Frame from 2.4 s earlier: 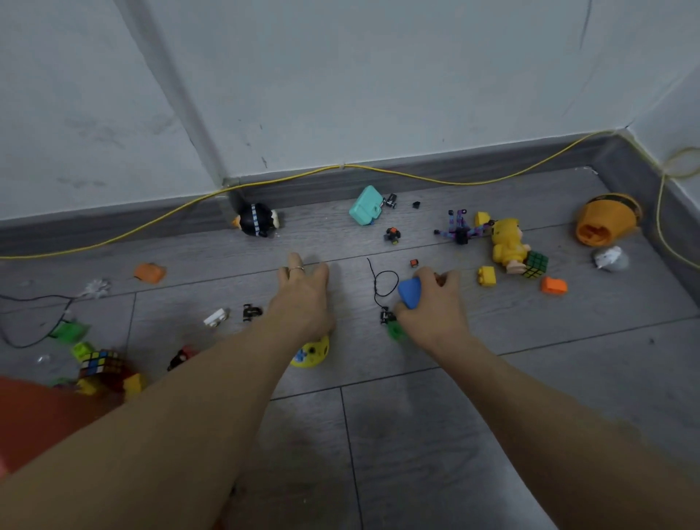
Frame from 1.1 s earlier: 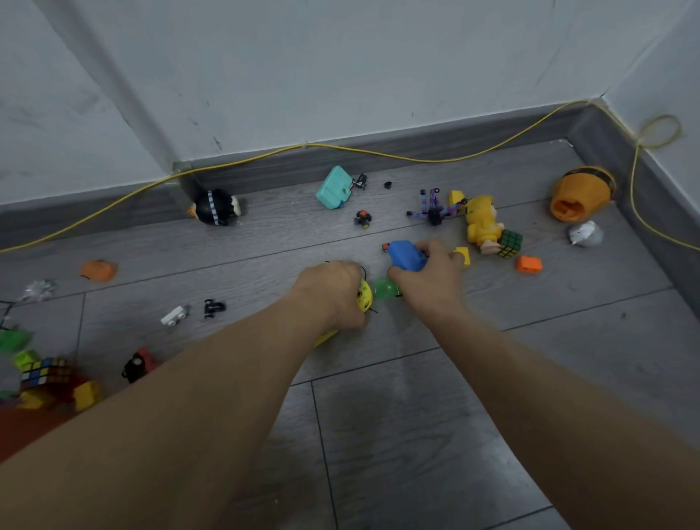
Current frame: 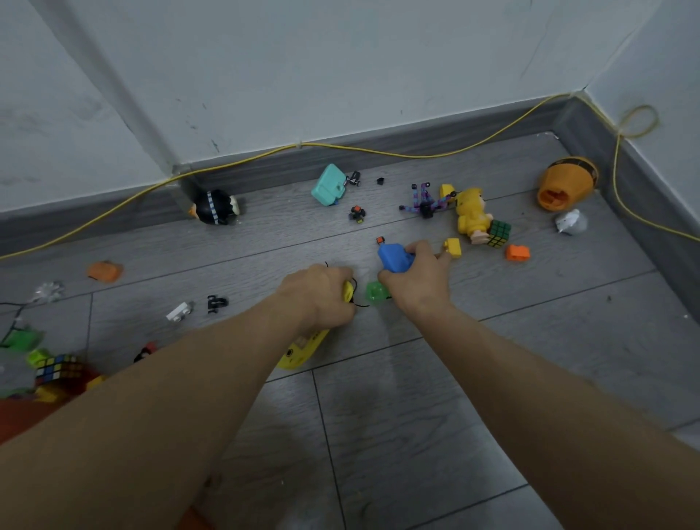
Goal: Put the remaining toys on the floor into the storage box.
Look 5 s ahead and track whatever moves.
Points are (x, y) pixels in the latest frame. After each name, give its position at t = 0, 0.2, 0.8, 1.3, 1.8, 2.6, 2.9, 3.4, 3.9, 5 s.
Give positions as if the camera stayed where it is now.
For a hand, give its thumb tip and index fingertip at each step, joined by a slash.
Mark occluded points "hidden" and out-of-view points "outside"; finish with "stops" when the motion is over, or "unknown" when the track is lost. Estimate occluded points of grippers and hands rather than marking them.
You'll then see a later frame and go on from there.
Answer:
orange storage box: (22, 421) (22, 421) (22, 421) (22, 421) (22, 421) outside (339, 482) (396, 399) stops
yellow handheld game toy: (317, 326) (303, 316) outside (152, 449) outside stops
blue toy camera: (395, 258) (387, 253) (155, 167) outside (296, 460) stops
translucent green toy car: (376, 292) (366, 289) (74, 265) hidden hidden hidden hidden hidden hidden hidden
dark teal flat toy: hidden hidden hidden hidden hidden hidden hidden outside outside (19, 428)
light purple toy: hidden hidden hidden hidden hidden hidden hidden hidden outside (37, 424)
left hand: (355, 302)/(349, 291) (340, 289)/(329, 284) outside unknown
right hand: (382, 271)/(403, 251) (372, 267)/(396, 249) (32, 241)/(121, 199) outside outside (60, 521)/(73, 473) (250, 407)/(254, 367) (131, 307)/(82, 270) outside (17, 402)/(58, 355)

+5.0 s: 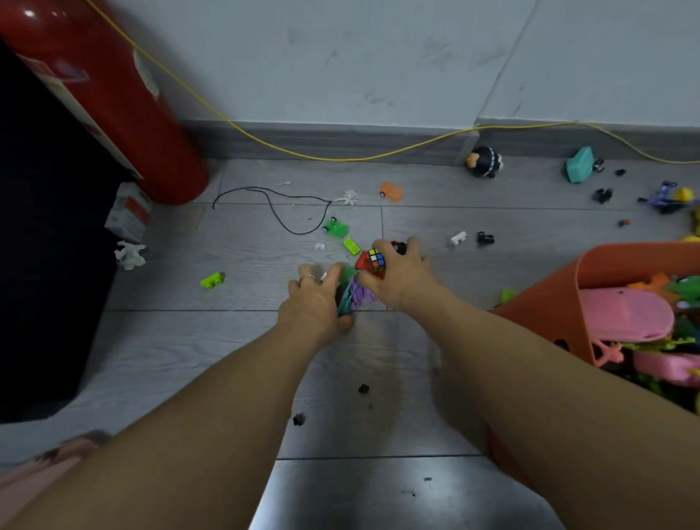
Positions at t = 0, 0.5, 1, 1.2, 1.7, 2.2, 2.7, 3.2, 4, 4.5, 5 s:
multicolored puzzle cube: (375, 260) (389, 288) (391, 292) (391, 268) (637, 151) hidden hidden hidden (626, 377) stops
dark teal flat toy: (343, 293) (351, 295) (362, 296) (356, 294) (510, 185) (676, 414) stops
light purple toy: (360, 293) (364, 297) (421, 267) (455, 249) (606, 170) outside outside stops
flat red brick: (363, 262) (376, 273) (383, 269) (385, 272) (390, 278) (390, 278) (390, 278) (390, 278) (376, 266) (368, 295) (383, 317)
translucent green toy piece: hidden hidden hidden hidden (353, 287) (353, 287) (353, 287) (353, 287) (353, 287) (352, 318) (365, 342)
small yellow brick: hidden hidden hidden hidden (384, 305) (384, 305) (384, 305) (384, 305) (368, 303) (362, 339) hidden
yellow block: (278, 417) (278, 417) (278, 417) (278, 417) (278, 417) (278, 417) (278, 417) (278, 417) (278, 417) (286, 409) (294, 401)
translucent orange toy car: (289, 366) (289, 366) (289, 366) (289, 366) (289, 366) hidden hidden hidden (296, 353) hidden hidden
left hand: (353, 316)/(340, 265) (350, 315)/(353, 268) (367, 324)/(355, 281) (359, 325)/(346, 282) (552, 188)/(515, 166) outside (520, 207)/(514, 212) (327, 374)/(292, 296) (308, 405)/(305, 313) (291, 400)/(296, 334) (320, 386)/(313, 331)
right hand: (360, 271)/(376, 246) (372, 286)/(398, 272) (379, 292)/(395, 288) (379, 269)/(399, 271) (660, 138)/(689, 171) outside (575, 186)/(557, 180) (421, 299)/(448, 279) (347, 314)/(356, 261) (348, 342)/(364, 306) (375, 353)/(372, 325)

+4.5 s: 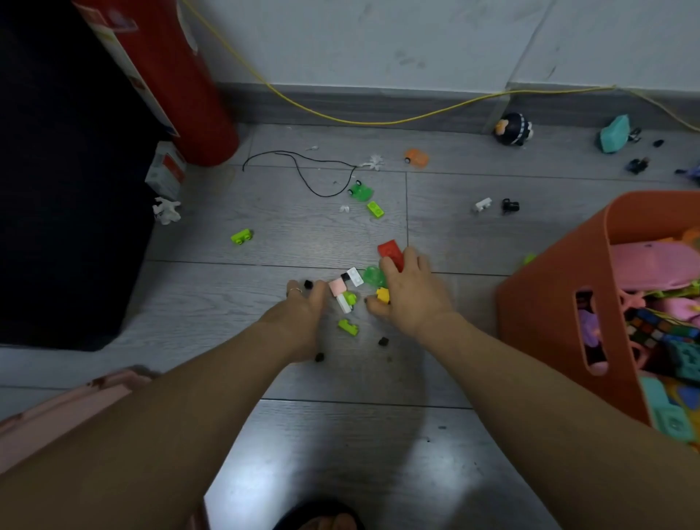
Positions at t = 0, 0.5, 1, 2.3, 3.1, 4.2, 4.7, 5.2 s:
flat red brick: (390, 254) (405, 275) (402, 282) (396, 298) outside hidden hidden hidden
translucent green toy piece: (374, 276) (386, 299) (393, 308) (384, 320) outside hidden hidden hidden
yellow block: (309, 355) (317, 349) (324, 343) hidden outside hidden hidden hidden
left hand: (314, 347)/(320, 289) (342, 335)/(336, 286) (317, 345)/(323, 298) (318, 353)/(334, 308) outside (433, 204)/(403, 202) (358, 292)/(354, 270) (348, 284)/(345, 275)
right hand: (369, 297)/(386, 265) (395, 309)/(394, 282) (394, 316)/(399, 296) (398, 332)/(387, 308) outside (523, 182)/(507, 157) (424, 268)/(426, 260) (409, 270)/(403, 268)

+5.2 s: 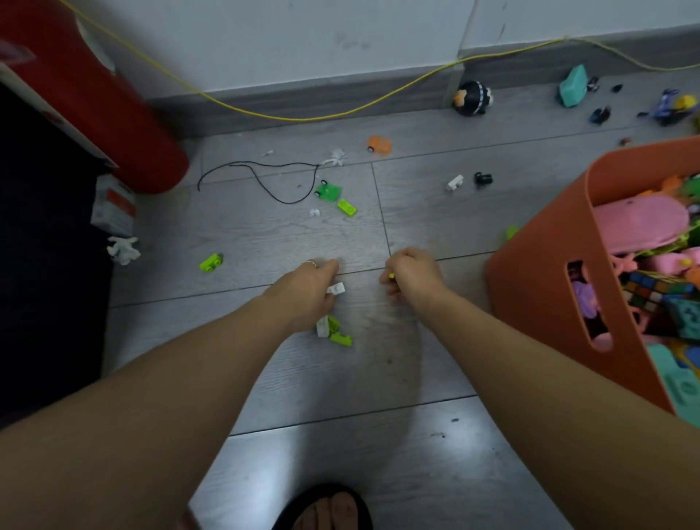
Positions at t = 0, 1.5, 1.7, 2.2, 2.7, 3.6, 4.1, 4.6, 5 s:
lime green brick: (347, 207) (347, 207) (347, 207) (345, 206) (353, 207) (369, 207) hidden hidden hidden
lime green wheeled brick: (211, 262) (212, 260) (217, 251) (288, 299) hidden hidden hidden hidden hidden
lime and white brick bunch: (335, 331) (334, 299) (341, 288) hidden hidden (379, 219) hidden hidden hidden
pink and white brick piece: (335, 288) hidden hidden hidden hidden (317, 199) hidden hidden hidden
small white brick: (455, 182) (455, 182) (455, 182) (455, 182) (455, 182) (455, 182) (451, 182) (447, 182) (423, 186)
small black wheeled piece: (483, 179) (483, 179) (483, 179) (483, 179) (483, 179) (483, 179) (483, 179) (453, 182) (430, 183)
left hand: (333, 292)/(328, 283) (217, 263)/(199, 264) (227, 257)/(204, 248) (294, 292)/(288, 277) (293, 297)/(301, 279) (321, 190)/(325, 193) (334, 190)/(321, 172) (350, 170)/(347, 166) (376, 142)/(374, 138)
right hand: (392, 265)/(386, 264) (324, 279)/(323, 283) (332, 255)/(321, 272) (354, 210)/(361, 206) (341, 211)/(344, 204) (362, 199)/(365, 197) (421, 177)/(434, 172) (455, 180)/(494, 155) (426, 189)/(431, 161)

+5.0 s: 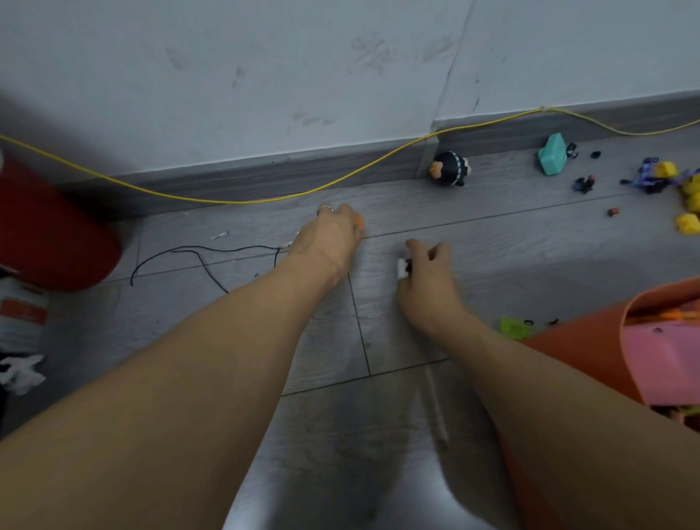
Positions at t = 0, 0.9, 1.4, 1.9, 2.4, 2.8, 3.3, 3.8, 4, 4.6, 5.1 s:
translucent orange toy car: (359, 223) (347, 219) (356, 237) hidden hidden hidden hidden hidden hidden hidden hidden
lime green wheeled brick: hidden hidden hidden hidden (368, 350) (466, 217) hidden hidden hidden hidden hidden
lime and white brick bunch: hidden hidden (390, 315) (387, 316) (401, 337) (585, 260) hidden hidden hidden hidden hidden
pink and white brick piece: hidden hidden hidden hidden (363, 383) (485, 270) hidden hidden hidden hidden hidden
small white brick: (401, 268) (392, 282) (407, 284) (407, 286) (433, 300) (678, 205) outside hidden hidden hidden hidden
left hand: (345, 225)/(343, 217) (360, 243)/(359, 220) (360, 267)/(352, 238) (367, 270)/(363, 241) (379, 363)/(377, 332) (505, 239)/(497, 215) outside outside outside outside outside
right hand: (406, 275)/(410, 241) (390, 283)/(393, 274) (396, 283)/(399, 285) (398, 283)/(401, 286) (413, 294)/(415, 296) (625, 201)/(621, 209) outside outside outside outside outside

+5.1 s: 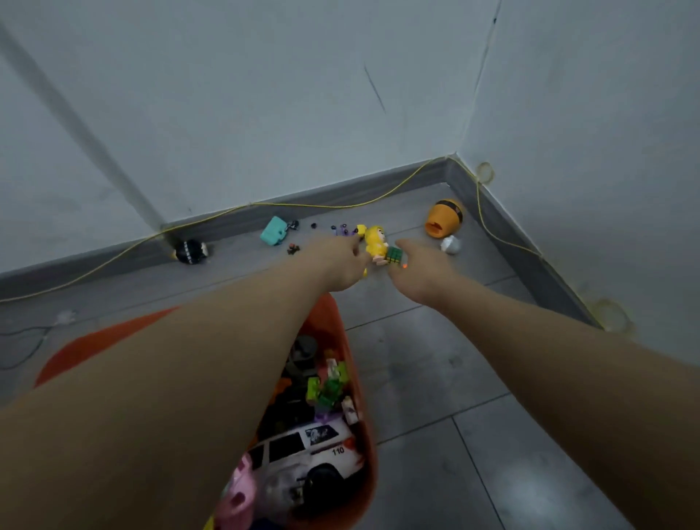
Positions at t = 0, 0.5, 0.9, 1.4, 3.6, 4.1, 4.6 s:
yellow doll figure: (376, 244) (376, 244) (376, 244) (375, 241) (296, 412) (296, 412) hidden
yellow block: (362, 268) (362, 268) (362, 268) (361, 270) (281, 371) hidden hidden
left hand: (364, 248)/(350, 261) (350, 254)/(342, 235) (359, 270)/(342, 212) (359, 277)/(350, 229) unknown
right hand: (390, 260)/(399, 246) (386, 272)/(404, 225) (388, 271)/(408, 223) (360, 281)/(361, 246) (294, 231)/(298, 241) (407, 232)/(420, 203) (423, 228)/(433, 199)

